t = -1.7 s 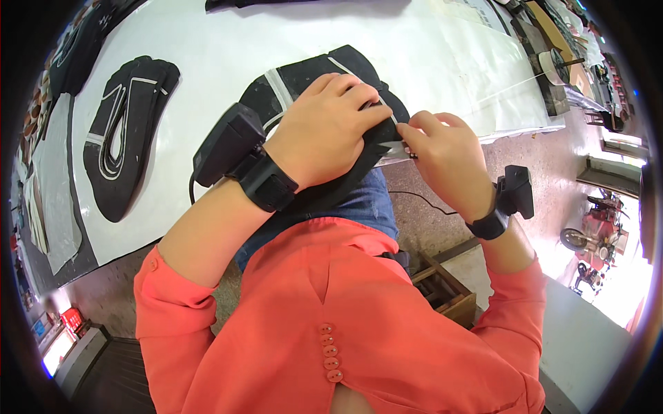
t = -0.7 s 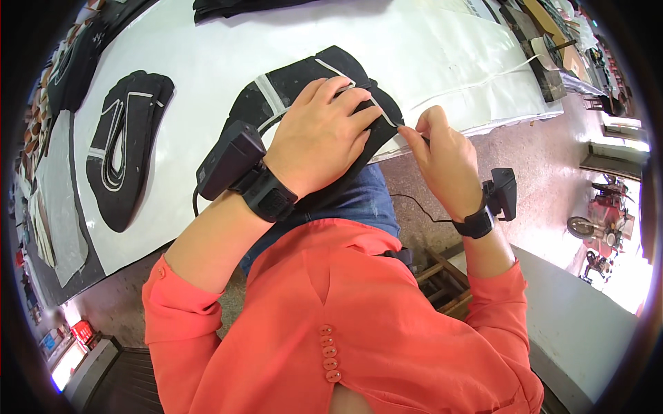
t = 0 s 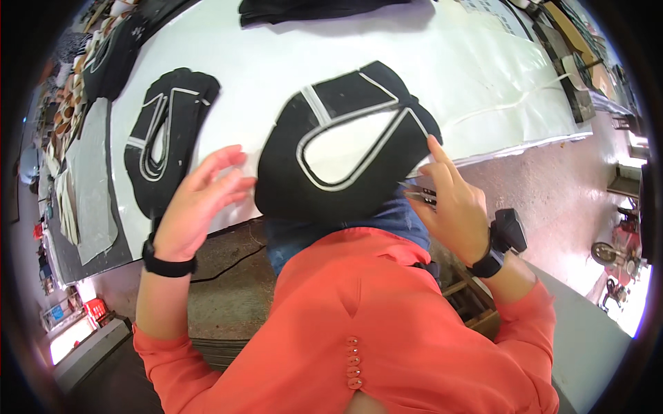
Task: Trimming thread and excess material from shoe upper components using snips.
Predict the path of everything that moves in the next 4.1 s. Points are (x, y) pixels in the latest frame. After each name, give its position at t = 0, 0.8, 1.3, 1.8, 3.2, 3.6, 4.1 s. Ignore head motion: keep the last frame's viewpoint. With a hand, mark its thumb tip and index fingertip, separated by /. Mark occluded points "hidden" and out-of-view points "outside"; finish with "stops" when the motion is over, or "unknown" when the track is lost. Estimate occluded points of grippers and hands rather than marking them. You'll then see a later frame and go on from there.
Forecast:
small metal thread snips: (423, 195) (395, 128) (406, 130) (384, 136) (476, 75) (465, 102) (287, 87)
black U-shaped shoe upper: (345, 143) (169, 137) stops
black U-shaped shoe upper: hidden outside outside outside (337, 131) (332, 136) (360, 168)
thin white tape strand: (502, 105) (502, 105) (502, 105) (502, 105) (523, 102) (457, 115) (532, 61)
left hand: (234, 170)/(240, 149) (134, 200)/(127, 191) (154, 108)/(146, 94) outside (310, 206)/(322, 189) (277, 187)/(278, 152) (328, 209)/(333, 172)
right hand: (414, 199)/(425, 175) (381, 130)/(382, 110) (386, 128)/(387, 114) (375, 135)/(380, 122) (452, 77)/(451, 77) (468, 113)/(468, 101) (313, 83)/(317, 75)

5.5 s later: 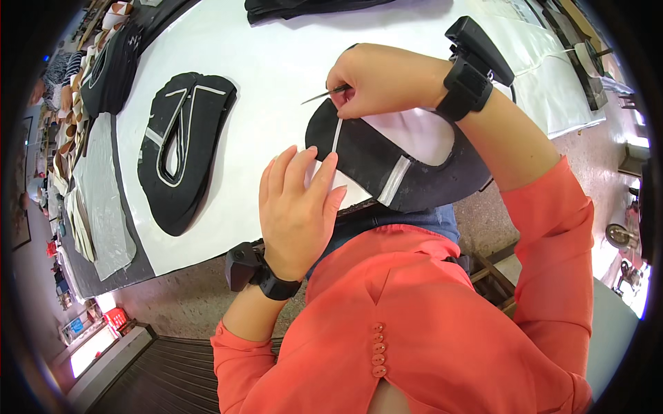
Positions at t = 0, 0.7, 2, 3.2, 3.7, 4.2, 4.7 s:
small metal thread snips: (329, 93) (358, 93) (383, 171) (426, 114) (425, 113) (434, 109) (430, 104)
black U-shaped shoe upper: (399, 160) (402, 155) (412, 130) (386, 119) stops
thin white tape strand: (338, 132) (549, 62) (518, 113) (545, 92) (534, 86) stops
left hand: (334, 189)/(333, 157) (330, 156)/(339, 141) (330, 150)/(347, 122) (382, 176)/(387, 153) (380, 177)/(387, 154) (400, 171)/(415, 154) (411, 166)/(426, 151)
right hand: (346, 110)/(352, 102) (370, 101)/(362, 80) (387, 190)/(388, 153) (426, 131)/(434, 129) (426, 133)/(435, 133) (436, 131)/(441, 128) (435, 123)/(446, 120)

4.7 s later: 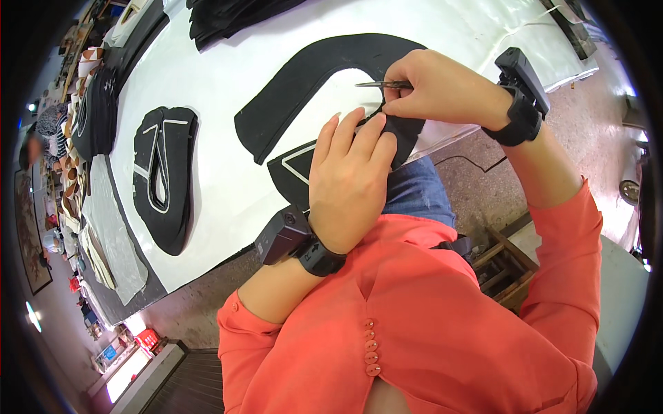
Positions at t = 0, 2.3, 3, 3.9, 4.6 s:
small metal thread snips: (386, 85) (245, 234) (379, 117) (373, 121) (371, 101)
black U-shaped shoe upper: (337, 112) (334, 105) (326, 120) stops
thin white tape strand: (508, 36) (397, 80) (477, 45) (471, 52) (471, 48)
left hand: (376, 155)/(387, 136) (369, 188)/(366, 161) (341, 185)/(354, 174) (342, 188)/(355, 175) (352, 175)/(367, 162)
right hand: (396, 104)/(409, 98) (272, 206)/(279, 194) (397, 113)/(385, 103) (379, 141)/(389, 134) (379, 125)/(388, 115)

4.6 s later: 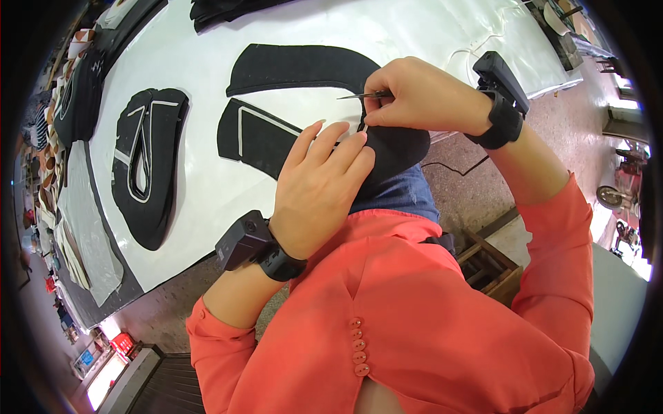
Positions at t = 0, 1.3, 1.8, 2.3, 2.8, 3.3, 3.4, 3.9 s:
small metal thread snips: (368, 95) (354, 103) (367, 115) (359, 107) (355, 94) (356, 100) (362, 99) (366, 96)
thin white tape strand: (468, 52) (464, 60) (480, 54) (485, 46) (506, 29) (500, 25) (497, 26) (484, 40)
left hand: (346, 167)/(363, 153) (323, 191)/(329, 167) (330, 187)/(344, 169) (336, 179)/(350, 165) (344, 170)/(361, 154) (340, 170)/(358, 156) (340, 172)/(358, 158) (342, 175)/(355, 163)
right hand: (374, 118)/(383, 110) (362, 121)/(371, 112) (374, 137)/(386, 135) (371, 129)/(381, 124) (372, 116)/(380, 106) (367, 121)/(379, 112) (369, 118)/(380, 110) (373, 121)/(385, 111)

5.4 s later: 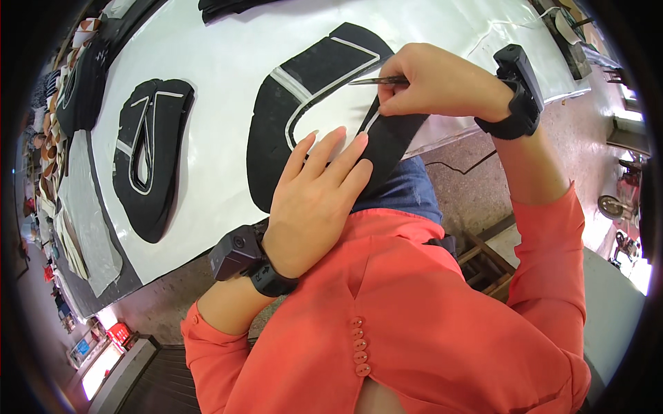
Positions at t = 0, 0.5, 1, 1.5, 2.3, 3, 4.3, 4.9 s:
small metal thread snips: (381, 81) (381, 75) (396, 62) (393, 60) (399, 36) (421, 109) (445, 110) (443, 107)
black U-shaped shoe upper: (331, 118) (335, 117) (339, 116) (342, 116) (348, 113) (352, 117) (357, 110) (358, 110)
thin white tape strand: (489, 31) (507, 39) (508, 38) (515, 39) (515, 35) (506, 58) (502, 56) (496, 56)
left hand: (346, 182)/(358, 165) (351, 170)/(367, 155) (362, 154)/(370, 142) (367, 130)/(383, 120) (377, 106)/(392, 96) (383, 101)/(400, 83) (392, 106)/(410, 82) (392, 105)/(409, 81)
right hand: (388, 106)/(400, 100) (383, 102)/(398, 97) (394, 90)/(407, 86) (390, 85)/(406, 83) (402, 63)/(410, 61) (434, 106)/(426, 94) (440, 97)/(461, 113) (434, 97)/(457, 110)

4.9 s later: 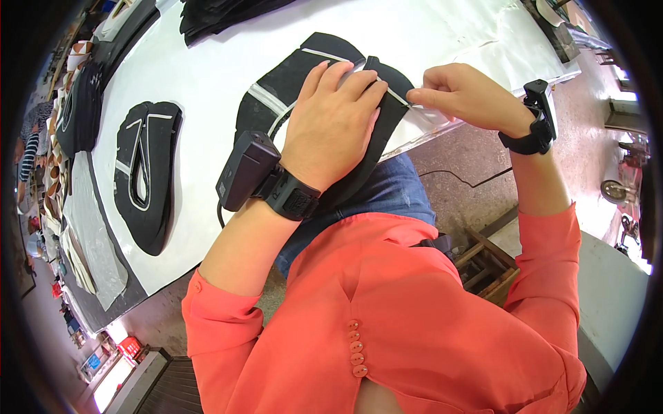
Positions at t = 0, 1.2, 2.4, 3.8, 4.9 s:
small metal thread snips: (423, 106) (329, 172) (340, 157) (328, 164) (402, 77)
black U-shaped shoe upper: (321, 120) (283, 136) (106, 149) stops
black U-shaped shoe upper: hidden hidden outside outside (303, 128)
thin white tape strand: (477, 47) (477, 47) (477, 47) (477, 47) (509, 11)
left hand: (370, 109)/(384, 84) (210, 192)/(214, 170) (117, 140)/(108, 126) (201, 25)/(204, 9) (276, 210)/(276, 176)
right hand: (411, 97)/(437, 107) (339, 182)/(338, 166) (325, 168)/(329, 159) (319, 170)/(325, 161) (411, 88)/(412, 83)

